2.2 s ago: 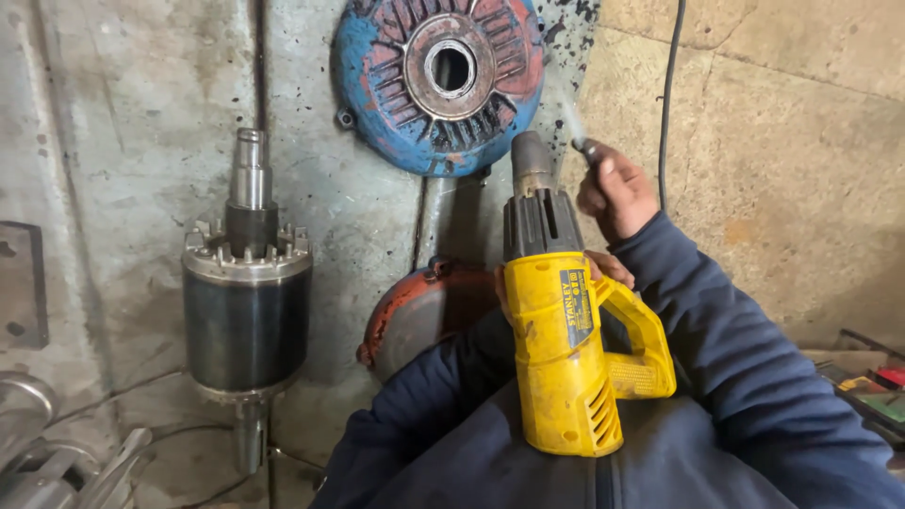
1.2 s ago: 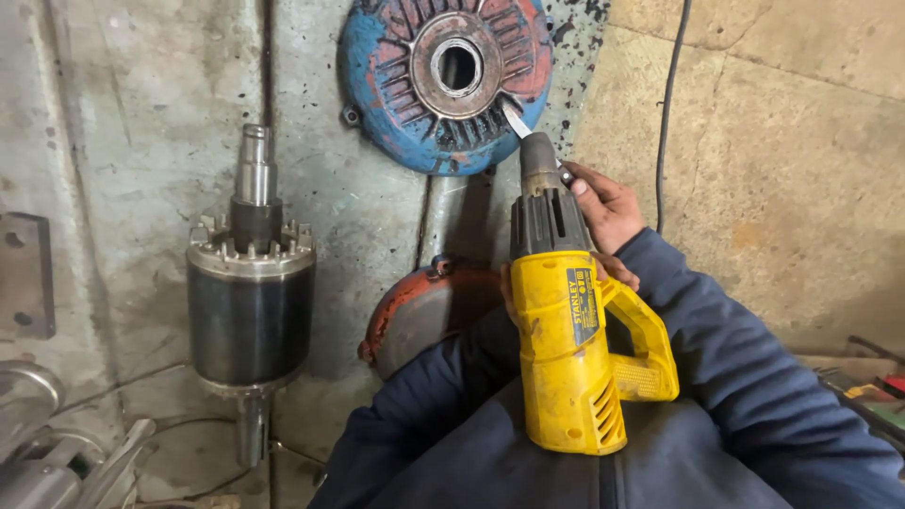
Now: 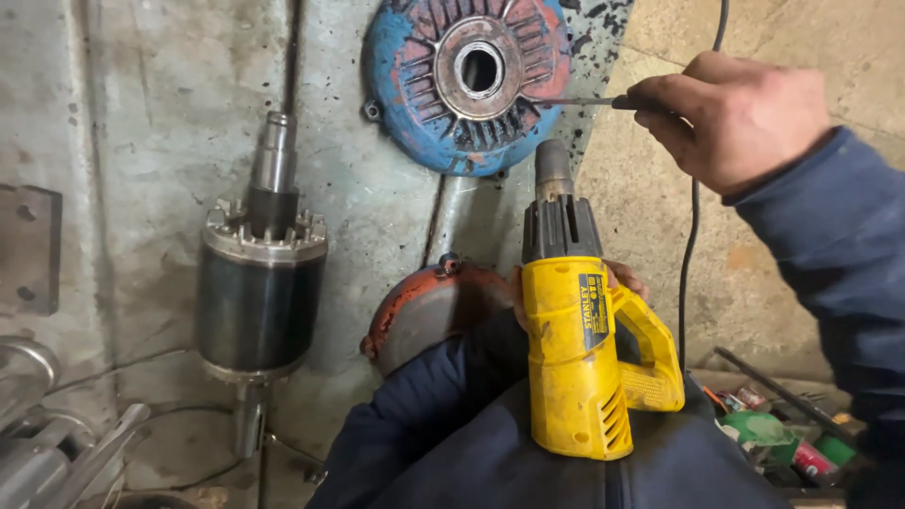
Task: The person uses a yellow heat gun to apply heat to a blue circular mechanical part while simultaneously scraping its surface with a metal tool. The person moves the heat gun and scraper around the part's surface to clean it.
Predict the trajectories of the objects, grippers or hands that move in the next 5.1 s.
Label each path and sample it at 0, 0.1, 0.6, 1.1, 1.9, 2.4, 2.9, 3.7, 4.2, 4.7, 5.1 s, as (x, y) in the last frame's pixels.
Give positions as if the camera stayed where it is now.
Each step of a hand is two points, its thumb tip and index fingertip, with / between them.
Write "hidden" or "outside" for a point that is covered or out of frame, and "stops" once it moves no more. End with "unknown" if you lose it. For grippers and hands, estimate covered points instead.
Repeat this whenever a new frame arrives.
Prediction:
yellow heat gun: (571, 317) (570, 316) (569, 316) (568, 322) (575, 313) (578, 327) (575, 327) (586, 330) (588, 331) (586, 327) (583, 334)
metal scraper knife with black handle: (615, 102) (612, 106) (717, 37) (675, 79) (658, 123) (596, 176) (619, 151) (615, 152) (630, 140) (591, 158) (528, 179)
left hand: (509, 266)/(613, 276) (509, 265)/(609, 276) (551, 278)/(609, 291) (514, 274)/(609, 288) (513, 269)/(612, 277) (514, 286)/(618, 296) (511, 286)/(617, 294) (522, 284)/(629, 302) (522, 284)/(629, 306) (522, 280)/(623, 299) (521, 284)/(630, 298)
right hand: (638, 114)/(643, 90) (641, 114)/(640, 93) (728, 76)/(739, 33) (683, 103)/(694, 66) (687, 138)/(684, 125) (626, 212)/(622, 177) (616, 191)/(622, 159) (608, 179)/(611, 170) (629, 175)/(630, 164) (621, 181)/(612, 164) (576, 221)/(570, 195)

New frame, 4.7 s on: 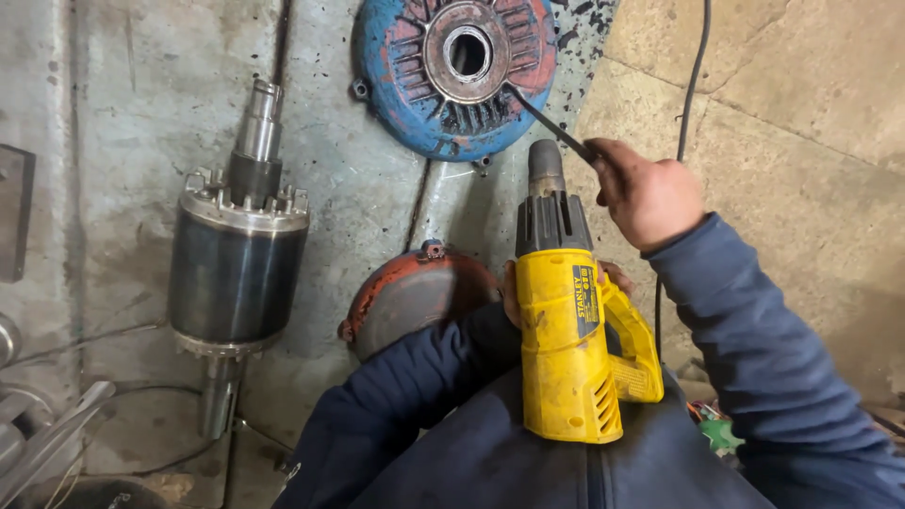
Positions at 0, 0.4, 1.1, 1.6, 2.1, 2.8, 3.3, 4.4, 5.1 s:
yellow heat gun: (561, 307) (558, 314) (556, 309) (553, 304) (547, 298) (546, 292) (547, 289) (532, 275) (520, 288)
metal scraper knife with black handle: (570, 141) (511, 166) (561, 141) (563, 131) (532, 122) (572, 121) (564, 128) (549, 108) (523, 113)
left hand: (500, 260)/(598, 281) (500, 264)/(604, 279) (492, 262)/(600, 271) (489, 260)/(585, 273) (491, 247)/(585, 272) (479, 253)/(555, 267) (440, 256)/(489, 264) (526, 250)/(566, 258) (557, 294)/(560, 270)
right hand: (598, 163)/(591, 148) (556, 209)/(551, 184) (587, 182)/(573, 145) (582, 156)/(568, 130) (572, 164)/(559, 131) (602, 145)/(576, 119) (603, 169)/(572, 136) (583, 152)/(554, 124) (559, 121)/(567, 93)

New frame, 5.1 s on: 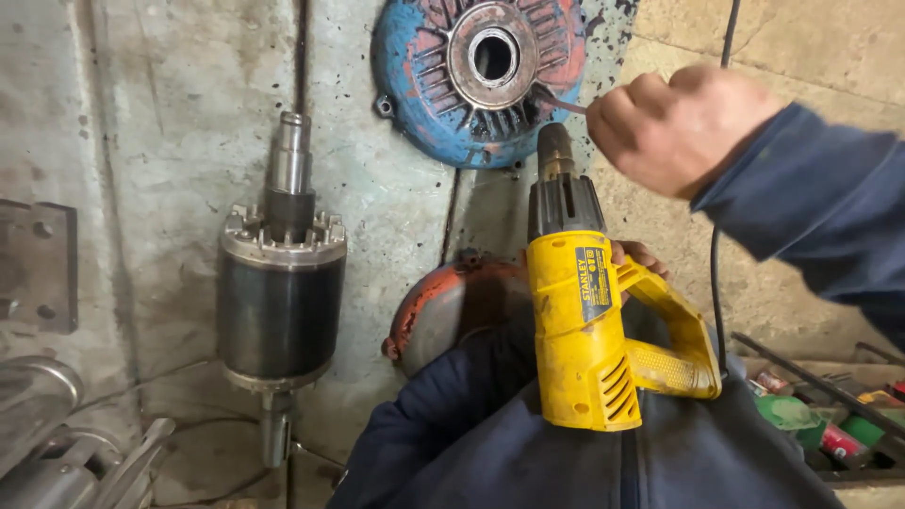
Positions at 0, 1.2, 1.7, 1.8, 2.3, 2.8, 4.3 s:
metal scraper knife with black handle: (578, 109) (608, 118) (600, 134) (620, 122) (610, 134) (587, 144) (594, 127)
left hand: (618, 293)/(619, 268) (582, 261)/(626, 263) (550, 250)/(636, 265) (535, 254)/(631, 265) (553, 252)/(626, 261) (595, 250)/(636, 261) (572, 268)/(615, 269)
right hand: (622, 114)/(627, 82) (626, 138)/(637, 128) (622, 145)/(609, 123) (637, 134)/(620, 120) (629, 174)/(619, 127) (627, 173)/(613, 127) (628, 160)/(618, 119)

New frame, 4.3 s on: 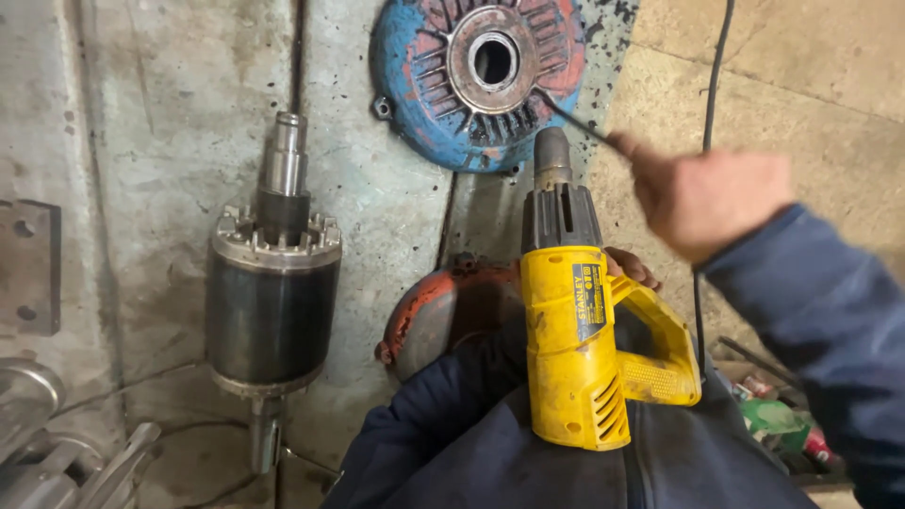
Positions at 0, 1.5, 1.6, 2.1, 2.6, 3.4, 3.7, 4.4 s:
metal scraper knife with black handle: (597, 136) (590, 133) (606, 135) (605, 126) (593, 156) (595, 146) (597, 140) (607, 126)
left hand: (569, 277)/(612, 278) (551, 270)/(613, 267) (570, 275)/(616, 271) (534, 255)/(614, 268) (575, 273)/(613, 269) (548, 262)/(613, 266) (562, 264)/(609, 270) (568, 279)/(616, 277)
right hand: (630, 171)/(620, 129) (629, 164)/(615, 124) (648, 161)/(632, 122) (634, 178)/(619, 133) (632, 178)/(619, 131) (628, 175)/(614, 139) (639, 175)/(622, 138) (661, 167)/(627, 123)

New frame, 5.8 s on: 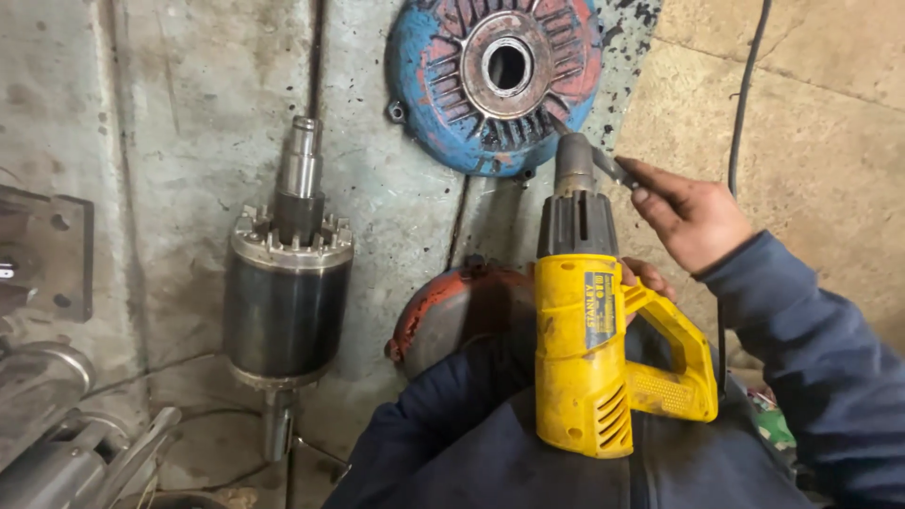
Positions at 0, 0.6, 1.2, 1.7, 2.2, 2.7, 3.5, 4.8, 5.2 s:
yellow heat gun: (581, 311) (588, 319) (558, 348) (615, 410) (614, 396) (597, 327) (620, 339) (644, 362) (644, 375)
metal scraper knife with black handle: (611, 168) (609, 162) (625, 156) (635, 154) (613, 149) (603, 172) (615, 164) (614, 170) (628, 158)
left hand: (558, 272)/(627, 279) (566, 279)/(630, 283) (564, 316)/(585, 301) (601, 401)/(629, 355) (597, 387)/(631, 342) (605, 303)/(626, 281) (666, 330)/(651, 297) (685, 352)/(677, 321) (595, 360)/(676, 337)
right hand: (634, 197)/(622, 162) (626, 191)/(613, 156) (647, 185)/(630, 145) (656, 178)/(632, 141) (639, 189)/(616, 146) (629, 187)/(604, 156) (634, 185)/(615, 148) (641, 185)/(622, 153) (657, 175)/(635, 145)

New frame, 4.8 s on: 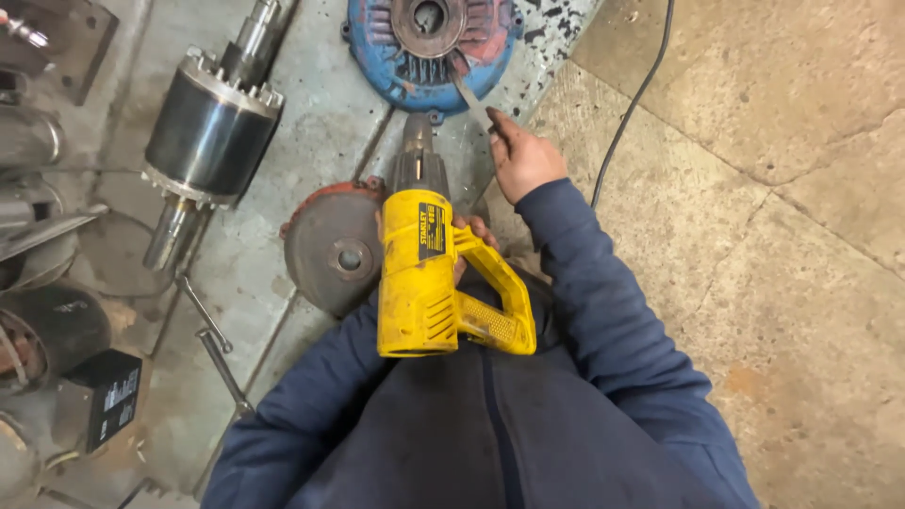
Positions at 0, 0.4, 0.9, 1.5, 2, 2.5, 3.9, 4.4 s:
yellow heat gun: (420, 247) (409, 249) (414, 244) (416, 234) (414, 236) (447, 211) (453, 211) (504, 211)
metal scraper knife with black handle: (479, 113) (489, 104) (488, 99) (498, 85) (490, 100) (486, 96) (539, 71) (507, 93)
left hand: (458, 255)/(461, 228) (374, 218)/(444, 227) (386, 217)/(450, 219) (393, 203)/(453, 212) (377, 205)/(446, 216) (419, 175)/(476, 192) (467, 192)/(489, 190) (452, 183)/(529, 176)
right hand: (497, 134)/(491, 104) (506, 125)/(500, 98) (511, 122)/(506, 99) (517, 116)/(508, 94) (515, 124)/(506, 101) (511, 119)/(510, 95) (550, 91)/(549, 87) (529, 94)/(535, 92)

